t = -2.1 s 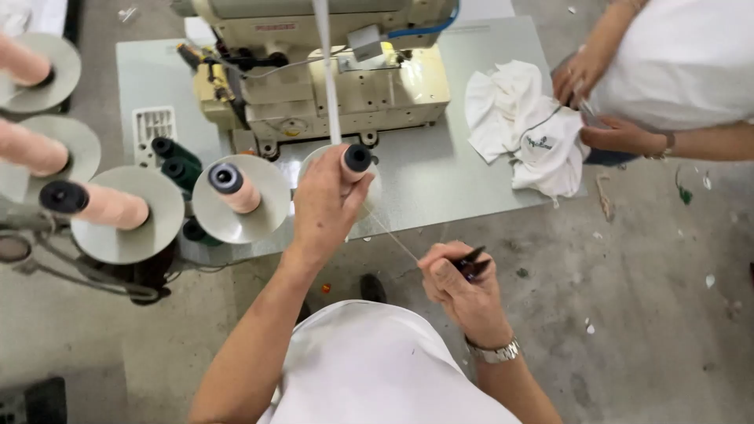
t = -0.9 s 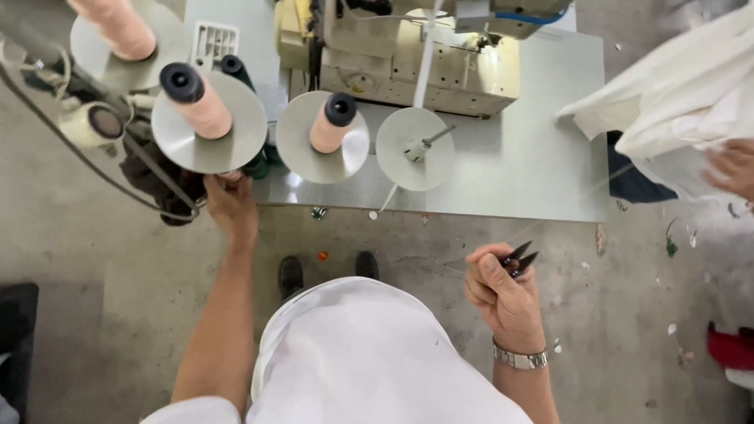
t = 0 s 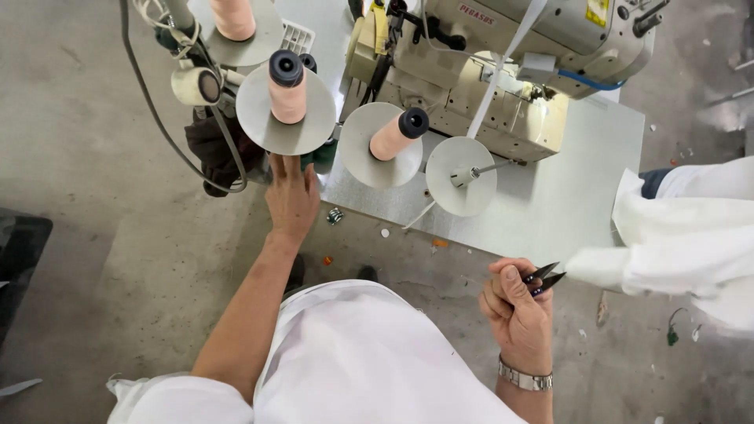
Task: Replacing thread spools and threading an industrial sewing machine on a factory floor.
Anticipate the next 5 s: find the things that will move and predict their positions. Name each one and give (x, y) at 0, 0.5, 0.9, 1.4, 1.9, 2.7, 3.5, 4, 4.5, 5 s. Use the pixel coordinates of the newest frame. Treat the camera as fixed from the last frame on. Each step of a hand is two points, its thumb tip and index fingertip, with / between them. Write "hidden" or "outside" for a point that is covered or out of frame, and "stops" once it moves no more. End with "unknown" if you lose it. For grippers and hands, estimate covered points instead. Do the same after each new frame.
black thread snips: (541, 279) (539, 283) (535, 299) (533, 292) (535, 293) (458, 277) (489, 243) (542, 250) outside (734, 362)
dark green thread spool: (324, 153) (324, 153) (324, 153) (324, 153) (331, 136) (393, 259) (418, 245) (406, 241) (487, 190) (487, 160)
left hand: (312, 167)/(295, 140) (307, 176)/(300, 137) (333, 198)/(335, 183) (349, 198)/(353, 191) (331, 167)/(331, 135) (378, 228)/(398, 228) (413, 250)/(423, 211) (418, 256)/(441, 221) (507, 216)/(512, 170) (490, 182)/(500, 155)
right hand: (511, 271)/(494, 273) (507, 273)/(491, 275) (507, 286)/(489, 287) (506, 278)/(489, 278) (508, 279)/(490, 280) (411, 297)/(428, 247) (455, 228)/(449, 236) (507, 244)/(507, 261) outside (696, 368)/(662, 371)

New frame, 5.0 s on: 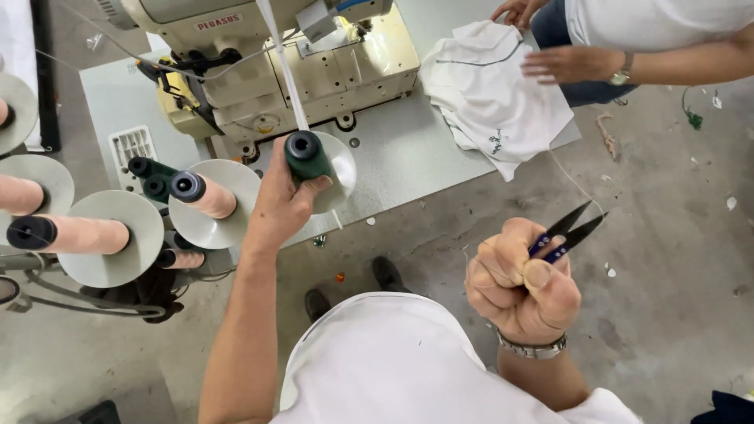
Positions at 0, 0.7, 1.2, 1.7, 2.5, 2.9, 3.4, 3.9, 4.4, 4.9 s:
black thread snips: (565, 232) (472, 252) (462, 259) (639, 210) (462, 188) (420, 231) (458, 167) (502, 91) (512, 171) (601, 129)
dark green thread spool: (309, 159) (326, 165) stops
peach thread strand: (574, 183) (449, 199) hidden hidden hidden hidden hidden hidden (412, 132) (439, 124)
left hand: (325, 176)/(314, 147) (337, 243)/(374, 262) (414, 206)/(417, 209) (370, 163)/(382, 190) (382, 167)/(383, 177) (344, 114)/(357, 109) (289, 165)/(341, 143) (402, 127)/(413, 97) (396, 119)/(398, 143) (388, 101)/(397, 113)
right hand: (527, 266)/(520, 276) (432, 246)/(430, 241) (438, 241)/(421, 243) (596, 180)/(596, 161) (416, 162)/(433, 139) (431, 208)/(385, 159) (422, 218)/(395, 160) (435, 94)/(414, 117) (414, 158)/(434, 122) (525, 141)/(483, 155)

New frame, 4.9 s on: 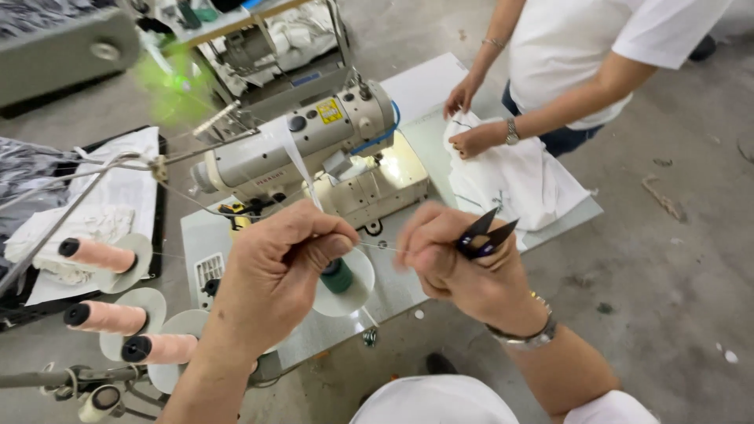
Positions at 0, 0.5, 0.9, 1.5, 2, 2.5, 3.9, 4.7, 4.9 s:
black thread snips: (483, 237) (682, 350) (481, 261) (430, 262) (484, 229) (489, 230) (508, 217) stops
peach thread strand: (377, 246) (473, 315) (451, 297) (422, 273) (399, 254) (395, 257) (405, 240) (408, 250) hidden
left hand: (345, 235)/(353, 242) (330, 232)/(357, 246) (335, 233)/(368, 235) (327, 301)/(303, 253) (343, 258)/(366, 242) (355, 255)/(361, 256) (358, 249)/(365, 247) (372, 259)/(378, 243) (360, 253)/(367, 246)
right hand: (426, 253)/(412, 263) (624, 374)/(618, 392) (410, 274)/(408, 205) (395, 291)/(373, 305) (442, 263)/(442, 270) (439, 261)/(445, 270) (458, 247)/(458, 258) (453, 240)/(451, 251) (456, 233)/(453, 246)

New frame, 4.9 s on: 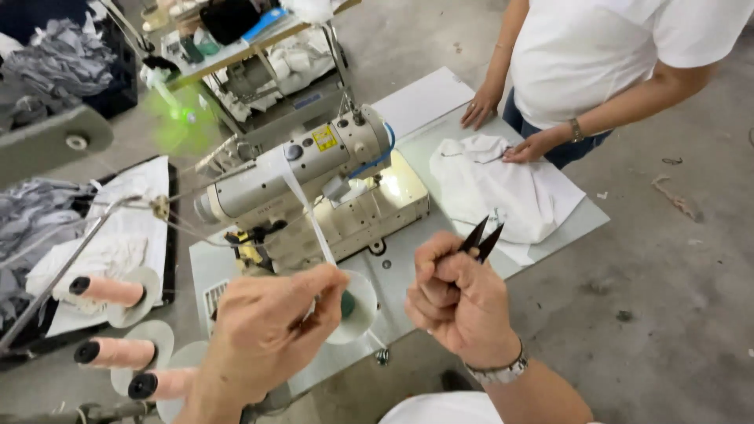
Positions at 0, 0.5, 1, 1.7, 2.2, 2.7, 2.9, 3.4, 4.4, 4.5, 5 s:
black thread snips: (479, 241) (418, 262) (355, 272) (349, 277) (344, 281) (394, 254) (412, 273) (465, 254) (469, 240) (469, 247) (606, 283)
left hand: (336, 290)/(340, 283) (311, 273)/(320, 273) (322, 267)/(320, 267) (312, 266)/(315, 261) (315, 274)/(315, 273) (311, 279)/(311, 275) (304, 285)/(307, 277) (263, 262)/(277, 262) outside outside (224, 315)/(238, 315)
right hand: (432, 263)/(426, 278) (436, 254)/(380, 239) (357, 293)/(335, 287) (378, 295)/(355, 308) (359, 281)/(348, 320) (410, 241)/(388, 283) (370, 279)/(338, 257) (429, 272)/(402, 287) (434, 249)/(413, 227) (435, 254)/(417, 232) (565, 264)/(556, 263)

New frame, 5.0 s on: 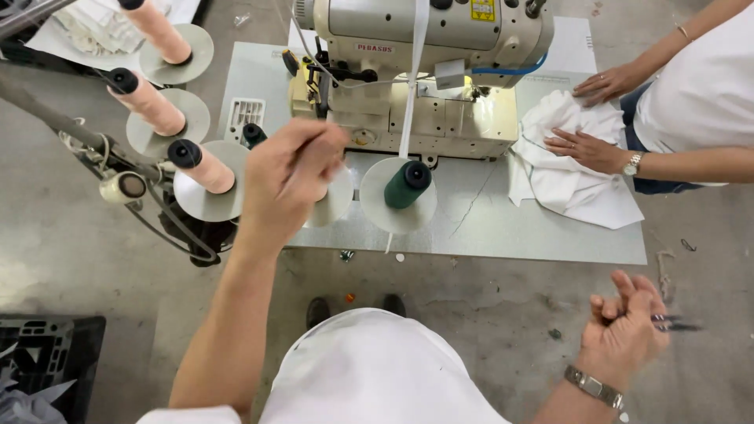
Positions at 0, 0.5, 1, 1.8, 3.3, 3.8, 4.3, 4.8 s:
black thread snips: (669, 323) (461, 290) (318, 221) (316, 204) (482, 302) (494, 295) (499, 285) (502, 279)
peach thread spool: (310, 180) (310, 180) (310, 180) (310, 180) (271, 242) (262, 228) (252, 224) hidden
left hand: (334, 138)/(345, 147) (279, 241)/(275, 218) (275, 240)/(280, 238) (255, 261)/(261, 259) (287, 250)/(265, 239) (275, 231)/(250, 232) (262, 235)/(242, 224) (280, 208)/(263, 188)
right hand: (637, 285)/(631, 280) (441, 289)/(433, 269) (321, 230)/(328, 224) (311, 214)/(317, 203) (449, 303)/(438, 309) (461, 297)/(446, 303) (466, 290)/(451, 297) (464, 282)/(457, 291)

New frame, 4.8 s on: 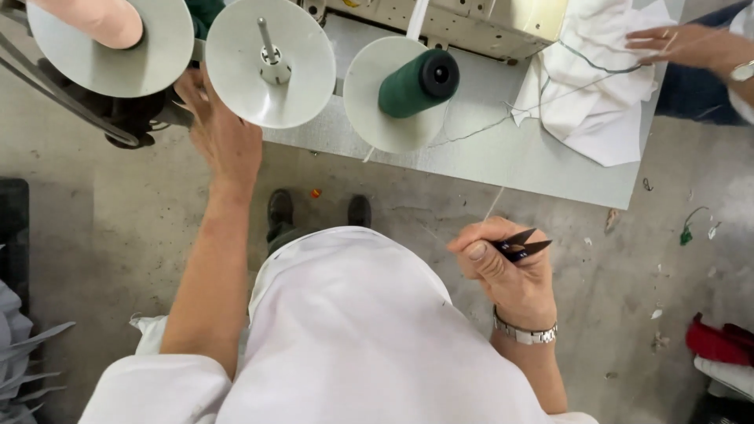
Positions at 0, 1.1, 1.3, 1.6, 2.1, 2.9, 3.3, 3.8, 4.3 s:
black thread snips: (518, 246) (452, 235) (438, 235) (367, 208) (362, 175) (400, 164) (387, 172) (385, 181) (416, 205)
dark green thread spool: hidden hidden (249, 145) (290, 197) (289, 179) (297, 194) (297, 192) (298, 216) hidden
peach thread strand: (494, 206) (332, 183) (339, 179) hidden hidden (399, 111) (386, 95) (370, 76) (339, 165)
left hand: (231, 88)/(204, 52) (256, 93)/(244, 84) (245, 139)/(226, 104) (263, 180)/(274, 153) (237, 143)/(293, 134) (269, 148)/(331, 143) (268, 153)/(326, 145) (284, 180)/(335, 162) (291, 113)/(254, 62)
right hand: (470, 240)/(458, 248) (405, 232)/(400, 228) (401, 238)/(383, 226) (311, 247)/(322, 185) (323, 168)/(310, 163) (356, 157)/(357, 165) (342, 162)/(343, 155) (335, 175)/(339, 173) (397, 203)/(367, 197)

